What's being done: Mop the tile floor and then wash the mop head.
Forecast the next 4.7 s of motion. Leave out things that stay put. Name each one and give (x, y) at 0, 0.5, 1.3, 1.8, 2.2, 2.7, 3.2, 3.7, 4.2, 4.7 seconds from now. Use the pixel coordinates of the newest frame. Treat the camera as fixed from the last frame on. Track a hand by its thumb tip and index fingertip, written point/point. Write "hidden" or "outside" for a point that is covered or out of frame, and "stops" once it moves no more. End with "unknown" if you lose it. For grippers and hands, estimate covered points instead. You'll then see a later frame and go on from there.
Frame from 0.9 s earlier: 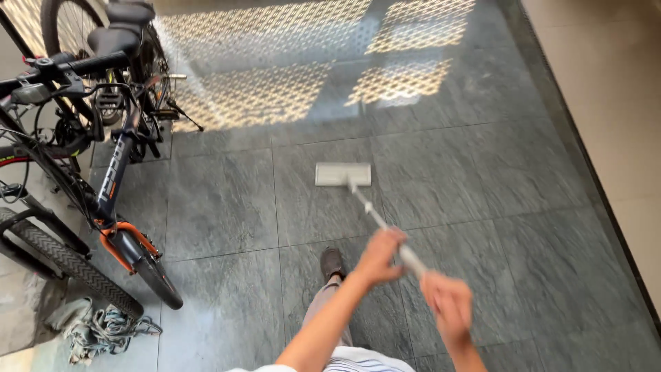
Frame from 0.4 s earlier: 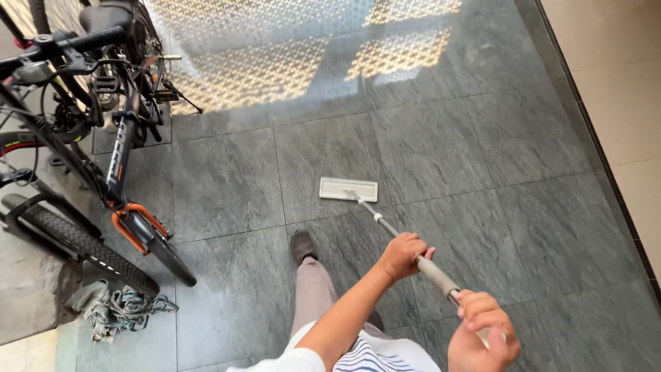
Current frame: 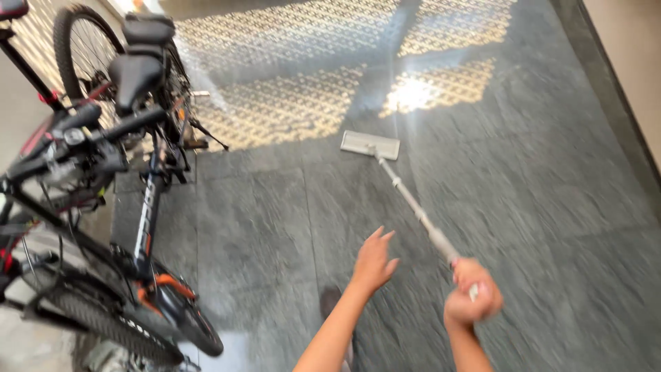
flat mop with gray handle: (409, 198) (362, 86) outside (422, 216) (423, 97) (398, 100) (379, 365) outside (283, 232) (242, 116)
left hand: (396, 263)/(390, 234) (277, 322)/(272, 313) outside (435, 235)/(432, 230) (323, 234)/(327, 235) (307, 279)/(308, 281) (386, 341)/(370, 309) outside (335, 258)/(322, 236) (233, 333)/(228, 321)
right hand: (482, 281)/(468, 287) (397, 107)/(390, 120) outside (465, 303)/(456, 304) (472, 140)/(462, 147) (426, 123)/(425, 128) outside outside (339, 322)/(338, 323) (276, 140)/(274, 145)

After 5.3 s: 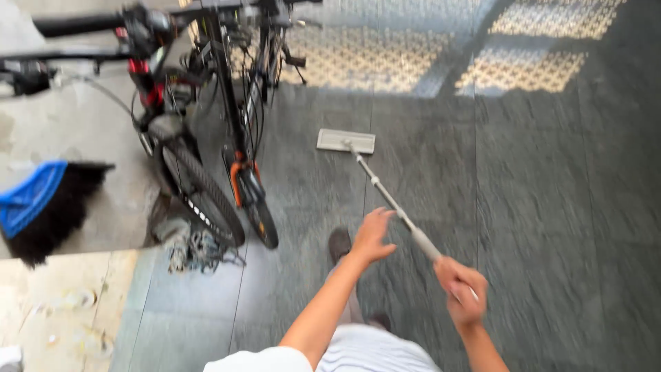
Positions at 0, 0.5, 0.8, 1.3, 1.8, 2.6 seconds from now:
flat mop with gray handle: (390, 200) (388, 232) (337, 161) (300, 134) (406, 258) (327, 201)
left hand: (392, 246)/(391, 215) (432, 252)/(420, 261) (374, 186)/(365, 192) (331, 166)/(320, 163) (450, 291)/(440, 282) (338, 218)/(328, 217)
right hand: (454, 288)/(456, 288) (540, 343)/(519, 343) (436, 215)/(423, 222) (359, 165)/(362, 172) (569, 364)/(566, 370) (405, 228)/(409, 226)

